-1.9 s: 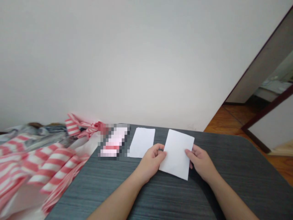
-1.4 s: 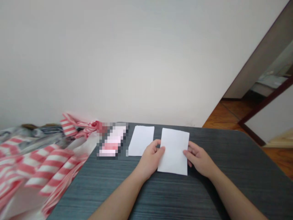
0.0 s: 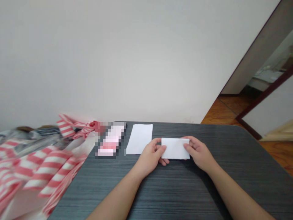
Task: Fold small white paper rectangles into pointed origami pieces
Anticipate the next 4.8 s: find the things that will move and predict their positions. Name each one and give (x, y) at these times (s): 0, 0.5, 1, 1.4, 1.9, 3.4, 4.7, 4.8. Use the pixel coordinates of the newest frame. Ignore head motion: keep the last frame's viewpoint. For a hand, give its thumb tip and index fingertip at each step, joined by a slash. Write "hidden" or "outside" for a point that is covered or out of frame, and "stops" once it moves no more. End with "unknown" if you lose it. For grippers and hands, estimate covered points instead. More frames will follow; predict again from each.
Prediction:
small white paper sheet: (175, 149) (175, 148) (175, 149) (177, 155) (178, 160) (182, 173) (175, 158) (174, 157)
left hand: (168, 146)/(168, 143) (167, 145)/(166, 149) (166, 146)/(166, 150) (168, 150)/(167, 154) (170, 154)/(168, 160) (171, 161)/(169, 168) (167, 151)/(166, 155) (166, 149)/(166, 154)
right hand: (183, 144)/(181, 141) (183, 144)/(181, 139) (183, 145)/(180, 140) (181, 146)/(179, 148) (179, 151)/(178, 156) (175, 153)/(176, 158) (181, 149)/(182, 156) (181, 149)/(182, 155)

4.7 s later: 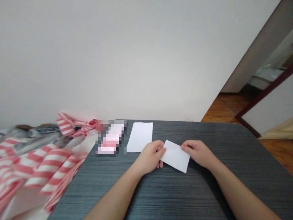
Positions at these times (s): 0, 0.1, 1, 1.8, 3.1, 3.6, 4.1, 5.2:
small white paper sheet: (176, 156) (174, 155) (173, 149) (172, 157) (174, 150) (173, 153) (172, 151) (174, 150)
left hand: (167, 149)/(167, 153) (167, 147)/(166, 152) (164, 144)/(163, 148) (166, 146)/(166, 152) (168, 146)/(166, 152) (166, 144)/(167, 144) (167, 145)/(166, 143) (168, 147)/(168, 152)
right hand: (181, 147)/(182, 154) (182, 147)/(183, 153) (185, 144)/(187, 151) (182, 146)/(184, 153) (180, 146)/(179, 148) (181, 148)/(175, 147) (181, 147)/(175, 141) (180, 148)/(176, 144)

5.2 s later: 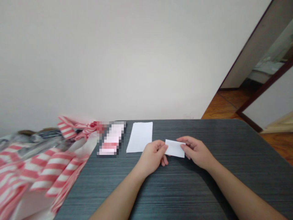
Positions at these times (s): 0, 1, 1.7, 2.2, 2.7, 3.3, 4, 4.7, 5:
small white paper sheet: (175, 149) (179, 160) (178, 158) (177, 154) (174, 151) (174, 149) (173, 157) (176, 153) (176, 158)
left hand: (168, 146)/(169, 151) (174, 153)/(172, 161) (173, 152)/(171, 158) (171, 149)/(169, 156) (169, 147)/(167, 152) (169, 146)/(167, 152) (171, 148)/(171, 160) (171, 147)/(171, 158) (172, 151)/(172, 161)
right hand: (181, 146)/(177, 142) (175, 149)/(175, 155) (177, 148)/(177, 154) (179, 146)/(179, 153) (181, 145)/(182, 154) (182, 143)/(184, 151) (179, 147)/(178, 152) (180, 144)/(182, 150) (179, 147)/(180, 152)

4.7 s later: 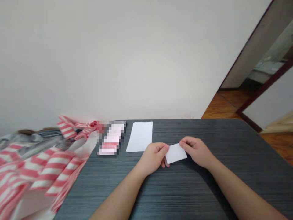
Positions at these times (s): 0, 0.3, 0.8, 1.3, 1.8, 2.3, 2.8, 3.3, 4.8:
small white paper sheet: (176, 153) (176, 158) (174, 154) (171, 147) (172, 147) (174, 149) (176, 149) (176, 149) (176, 146)
left hand: (171, 146)/(171, 157) (172, 151)/(172, 161) (172, 147)/(172, 158) (169, 143)/(172, 150) (170, 143)/(173, 151) (172, 146)/(173, 154) (174, 149)/(176, 155) (174, 151)/(174, 156) (172, 148)/(173, 153)
right hand: (180, 144)/(182, 150) (179, 147)/(180, 152) (178, 146)/(177, 151) (177, 157)/(176, 150) (177, 158)/(177, 152) (177, 150)/(177, 154) (179, 145)/(178, 148) (179, 146)/(178, 149) (175, 147)/(175, 149)

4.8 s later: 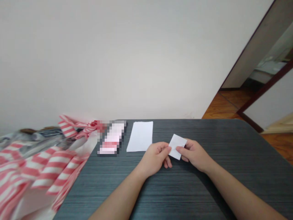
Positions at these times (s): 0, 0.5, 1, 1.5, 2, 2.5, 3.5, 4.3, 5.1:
left hand: (173, 148)/(174, 154) (173, 147)/(174, 154) (173, 148)/(173, 156) (171, 148)/(171, 159) (170, 149)/(171, 159) (171, 150)/(171, 160) (172, 149)/(172, 157) (173, 149)/(172, 155) (169, 145)/(169, 151)
right hand: (176, 147)/(176, 149) (176, 147)/(176, 151) (176, 145)/(177, 149) (176, 145)/(176, 149) (175, 144)/(176, 148) (175, 147)/(173, 148) (173, 147)/(173, 150) (175, 146)/(174, 150) (180, 141)/(179, 147)

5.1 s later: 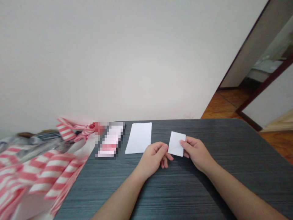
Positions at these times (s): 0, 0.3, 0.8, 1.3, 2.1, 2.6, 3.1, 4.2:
small white paper sheet: (177, 144) (176, 143) (174, 149) (174, 148) (173, 149) (172, 146) (177, 140) (173, 149)
left hand: (169, 145)/(169, 152) (171, 148)/(170, 156) (174, 151)/(172, 157) (172, 150)/(172, 156) (169, 148)/(169, 154) (170, 147)/(169, 149) (167, 143)/(168, 152) (172, 148)/(170, 153)
right hand: (180, 141)/(179, 147) (178, 141)/(178, 147) (173, 150)/(171, 154) (172, 152)/(171, 156) (175, 145)/(173, 151) (177, 144)/(177, 145) (181, 144)/(178, 146) (176, 147)/(174, 137)

